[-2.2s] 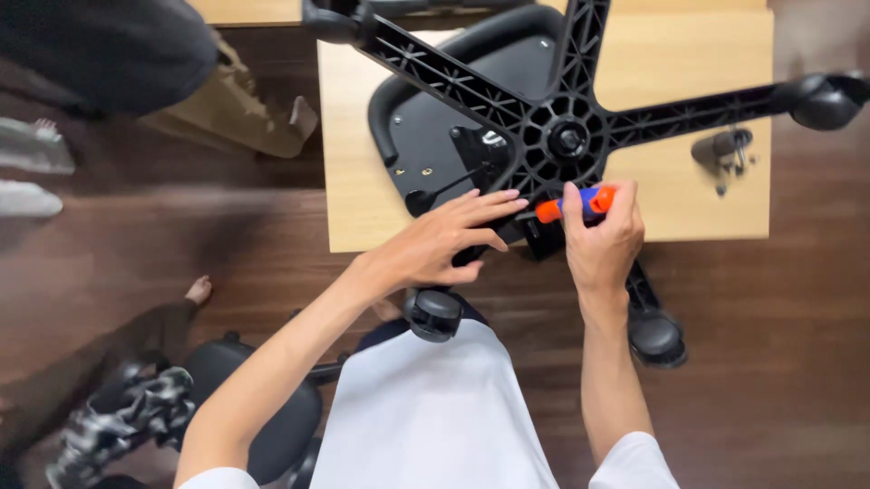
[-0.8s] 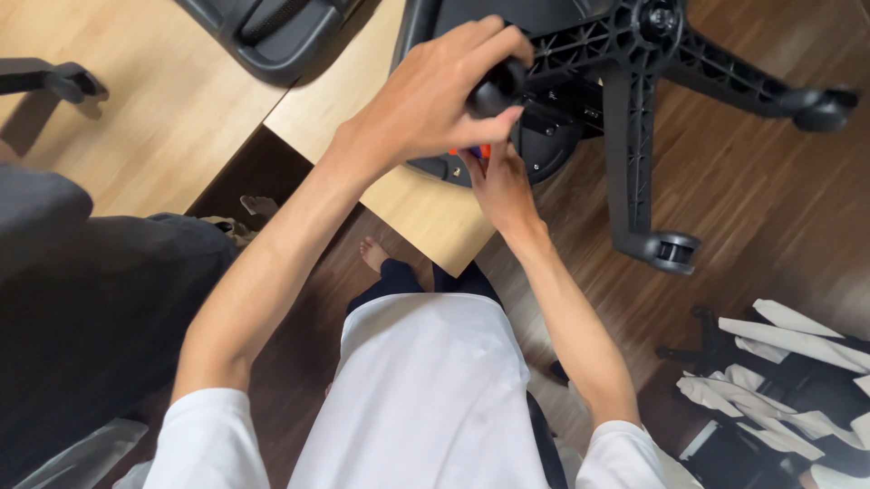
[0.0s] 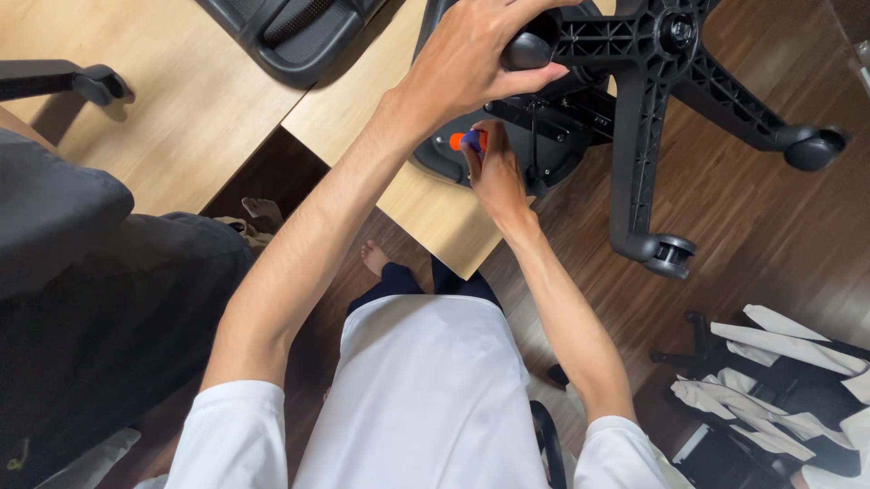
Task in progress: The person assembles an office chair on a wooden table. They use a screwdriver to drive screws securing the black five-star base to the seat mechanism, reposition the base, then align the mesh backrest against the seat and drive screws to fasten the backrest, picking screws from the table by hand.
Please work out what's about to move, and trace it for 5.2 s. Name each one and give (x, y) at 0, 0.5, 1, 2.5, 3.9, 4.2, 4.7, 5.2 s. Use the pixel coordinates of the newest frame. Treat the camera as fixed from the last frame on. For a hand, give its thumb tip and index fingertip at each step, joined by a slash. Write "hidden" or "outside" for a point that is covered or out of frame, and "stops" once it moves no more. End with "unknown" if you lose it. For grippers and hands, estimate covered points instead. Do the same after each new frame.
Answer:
orange and blue screwdriver: (466, 141) (469, 136) (468, 132) (455, 128) (554, 141) (730, 135) (737, 118) (856, 36)
black chair seat with five-star base: (636, 52) (643, 55) (646, 58) (652, 57) (710, 34) (773, 18) outside outside
left hand: (559, 74)/outside (562, 77)/outside (561, 80)/(566, 5) (552, 87)/(554, 20) (568, 122)/(568, 62) (578, 116)/(573, 74) (609, 71)/(626, 36) (660, 42)/outside
right hand: (463, 143)/(477, 128) (467, 139)/(481, 121) (466, 138)/(479, 120) (451, 135)/(465, 97) (541, 147)/(556, 125) (732, 157)/(765, 137) (750, 142)/(757, 105) (856, 52)/(867, 22)

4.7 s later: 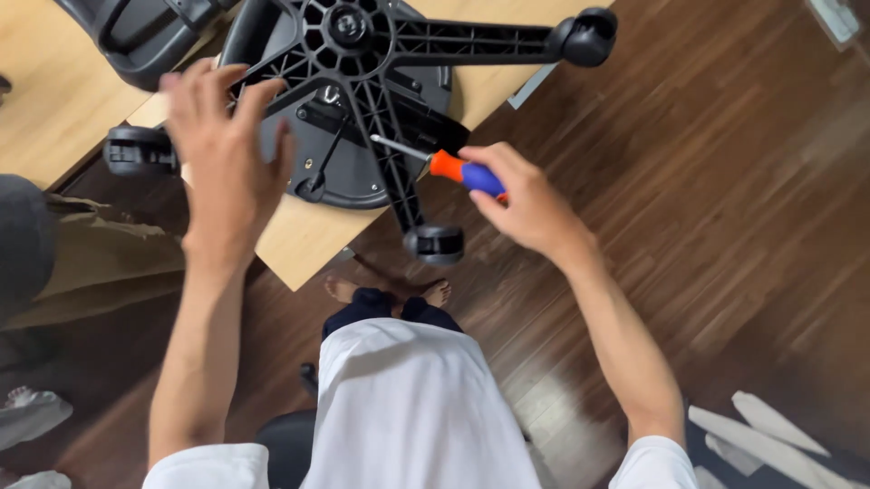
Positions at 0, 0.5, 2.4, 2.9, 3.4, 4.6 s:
orange and blue screwdriver: (451, 167) (566, 69) outside outside outside outside
black chair seat with five-star base: (351, 52) (357, 91) (333, 280) stops
black mesh backrest: (143, 30) (143, 30) (143, 30) (143, 30) (230, 42) outside
left hand: (273, 129)/(268, 93) (391, 81)/(341, 15) unknown
right hand: (474, 192)/(468, 153) (573, 86)/(571, 54) outside outside outside outside

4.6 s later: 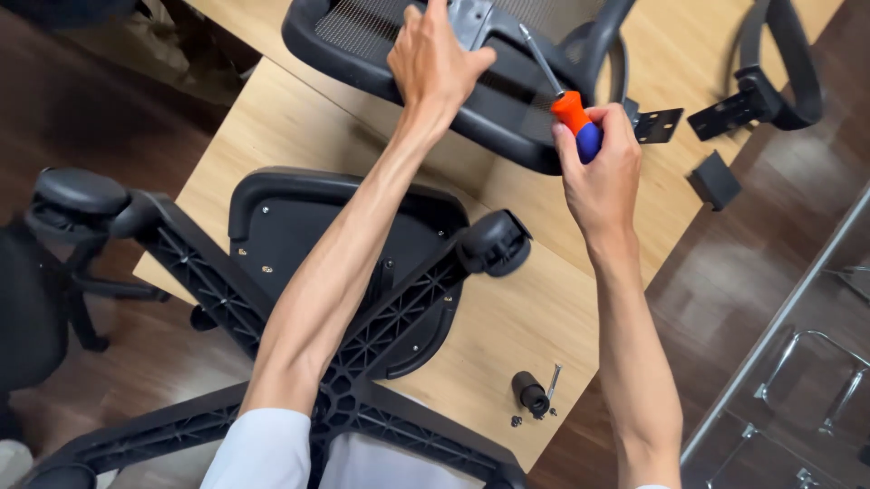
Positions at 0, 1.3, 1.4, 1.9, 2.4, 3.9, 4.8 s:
orange and blue screwdriver: (568, 109) (544, 472) (540, 473) (513, 395) (565, 304) (607, 188) (625, 287)
black mesh backrest: (469, 48) outside outside outside (484, 327) (492, 247) (479, 323)
left hand: (480, 58)/outside (422, 438)/(395, 403) (419, 438)/(394, 394) (432, 356)/(423, 305) (435, 303)/(404, 264) (473, 285)/(437, 246) (414, 307)/(369, 263)
right hand: (558, 125)/(584, 125) (534, 465)/(560, 482) (528, 462)/(555, 477) (501, 397)/(523, 397) (550, 298)/(575, 302) (586, 185)/(584, 187) (598, 278)/(603, 270)

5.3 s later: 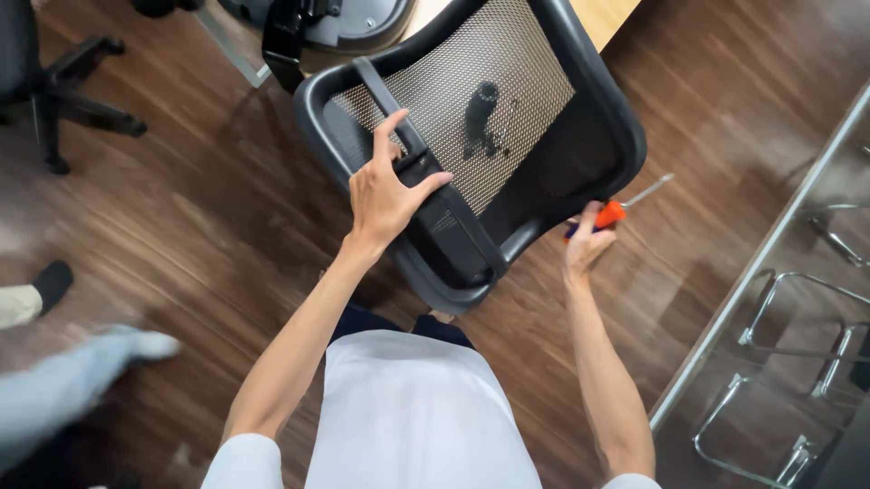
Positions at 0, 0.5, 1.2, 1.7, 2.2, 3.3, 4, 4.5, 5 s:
orange and blue screwdriver: (610, 215) (572, 221) (522, 238) (528, 241) (542, 220) (538, 183) (571, 129) (582, 114) (584, 115)
black chair seat with five-star base: (319, 16) (319, 16) (319, 16) outside outside outside outside outside (458, 23)
black mesh backrest: (476, 136) (493, 171) (508, 223) (513, 225) (537, 198) (549, 168) (588, 106) (591, 105) (602, 107)
left hand: (449, 178)/(392, 106) (459, 227)/(474, 195) (403, 167)/(400, 147) (350, 70)/(321, 2) (420, 26)/outside outside outside (383, 57)/(394, 35) (357, 108)/(341, 104)
right hand: (595, 202)/(592, 203) (553, 207)/(547, 195) (508, 221)/(497, 221) (516, 220)/(506, 218) (532, 196)/(539, 192) (524, 147)/(534, 148) (559, 94)/(562, 100) (570, 86)/(566, 89) (573, 88)/(570, 91)

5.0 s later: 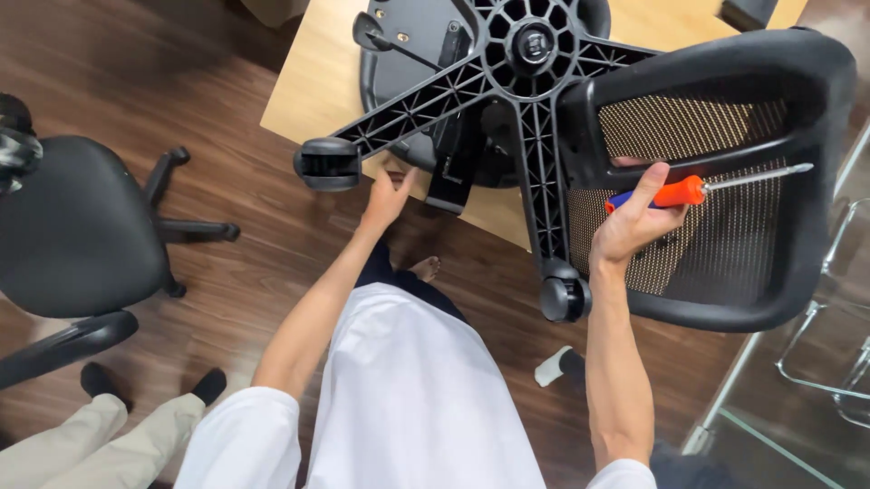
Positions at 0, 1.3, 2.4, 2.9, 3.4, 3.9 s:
orange and blue screwdriver: (677, 193) (673, 104) (681, 93) (649, 198) (569, 256) (548, 255)
black chair seat with five-star base: (510, 68) (520, 32) (547, 9) (496, 32) (481, 67) (500, 73)
black mesh backrest: (700, 183) (702, 122) (705, 117) (629, 203) (522, 249) (495, 245)
left hand: (415, 172)/(399, 167) (480, 115)/(476, 135) (518, 22)/(508, 48) (444, 69)/(457, 88) (427, 127)/(437, 142) (463, 104)/(465, 128)
right hand: (662, 167)/(657, 162) (654, 77)/(655, 78) (667, 57)/(657, 69) (643, 168)/(631, 170) (564, 232)/(553, 229) (543, 234)/(532, 230)

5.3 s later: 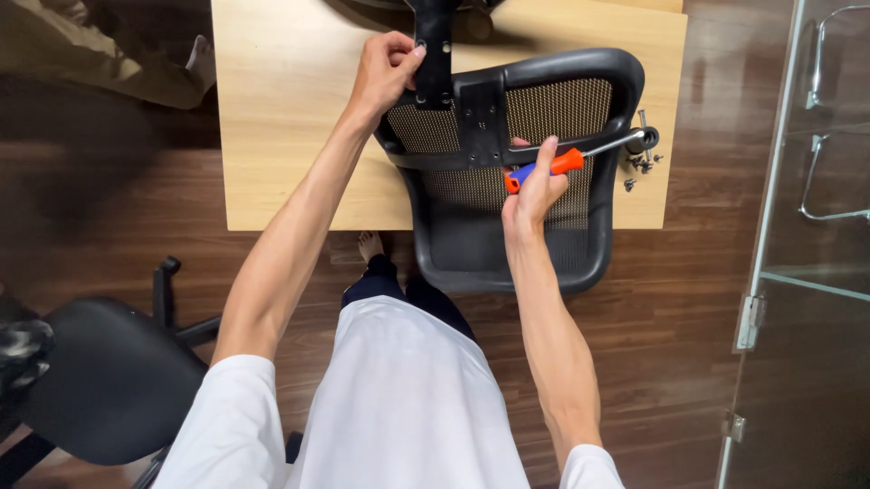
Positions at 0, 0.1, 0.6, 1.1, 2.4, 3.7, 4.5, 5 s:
orange and blue screwdriver: (564, 162) (565, 165) (564, 172) (546, 164) (531, 163) (593, 207) (690, 185) (639, 155)
black chair seat with five-star base: (434, 8) (433, 9) (436, 11) (442, 15) (504, 17) (483, 42) (489, 50) (497, 46)
black mesh backrest: (510, 174) (505, 176) (494, 183) (471, 174) (463, 167) (479, 164) (487, 175) (478, 168)
black plastic cylinder sleeve: (639, 140) (639, 140) (639, 140) (639, 140) (639, 140) (639, 140) (747, 193) (695, 161)
left hand: (422, 46)/(421, 54) (422, 44)/(420, 54) (423, 44)/(421, 54) (429, 40)/(426, 51) (479, 137)/(464, 111) (476, 120)/(461, 107) (478, 130)/(463, 116) (481, 129)/(460, 92)
right hand: (555, 140)/(537, 142) (555, 144)/(541, 144) (555, 152)/(540, 153) (539, 142)/(526, 140) (530, 143)/(506, 138) (585, 202)/(582, 205) (675, 180)/(710, 166) (624, 152)/(659, 135)

